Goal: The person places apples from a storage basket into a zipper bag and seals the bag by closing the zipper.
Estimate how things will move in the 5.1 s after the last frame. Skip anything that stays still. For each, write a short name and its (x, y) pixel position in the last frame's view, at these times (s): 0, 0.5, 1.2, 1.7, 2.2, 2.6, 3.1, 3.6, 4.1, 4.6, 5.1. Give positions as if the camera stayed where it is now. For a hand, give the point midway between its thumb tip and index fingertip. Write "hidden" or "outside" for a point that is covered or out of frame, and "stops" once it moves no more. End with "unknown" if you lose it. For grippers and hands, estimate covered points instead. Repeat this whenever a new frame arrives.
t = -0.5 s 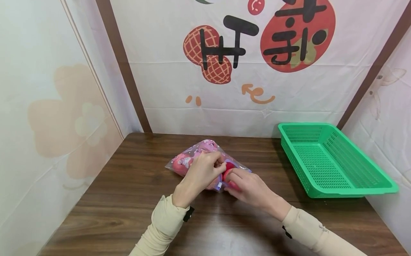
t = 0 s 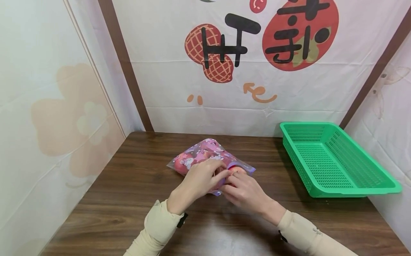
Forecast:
clear patterned zipper bag of apples: (209, 162) (211, 162) (212, 164) (212, 165) (223, 160) (225, 161) (235, 174) (231, 174) (230, 177) (234, 179) (235, 179)
left hand: (219, 173) (217, 182) (208, 175) (206, 174) (195, 160) (184, 141) (188, 148) (185, 146) (189, 149) (192, 153) (186, 150)
right hand: (213, 189) (217, 183) (245, 179) (244, 176) (253, 159) (264, 133) (273, 134) (249, 133) (192, 146) (199, 150) (224, 150)

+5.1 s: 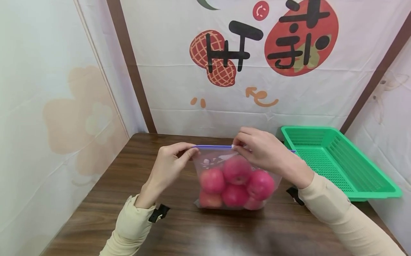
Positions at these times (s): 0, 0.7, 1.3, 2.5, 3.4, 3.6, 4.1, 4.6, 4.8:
clear patterned zipper bag of apples: (236, 178) (225, 173) (206, 153) (196, 195) (192, 191) (189, 187) (176, 171) (167, 157) (163, 153)
left hand: (190, 150) (176, 143) (158, 136) (151, 214) (178, 190) (172, 187) (158, 171) (149, 156) (147, 152)
right hand: (226, 151) (260, 144) (241, 142) (228, 223) (198, 188) (193, 185) (178, 172) (168, 158) (164, 153)

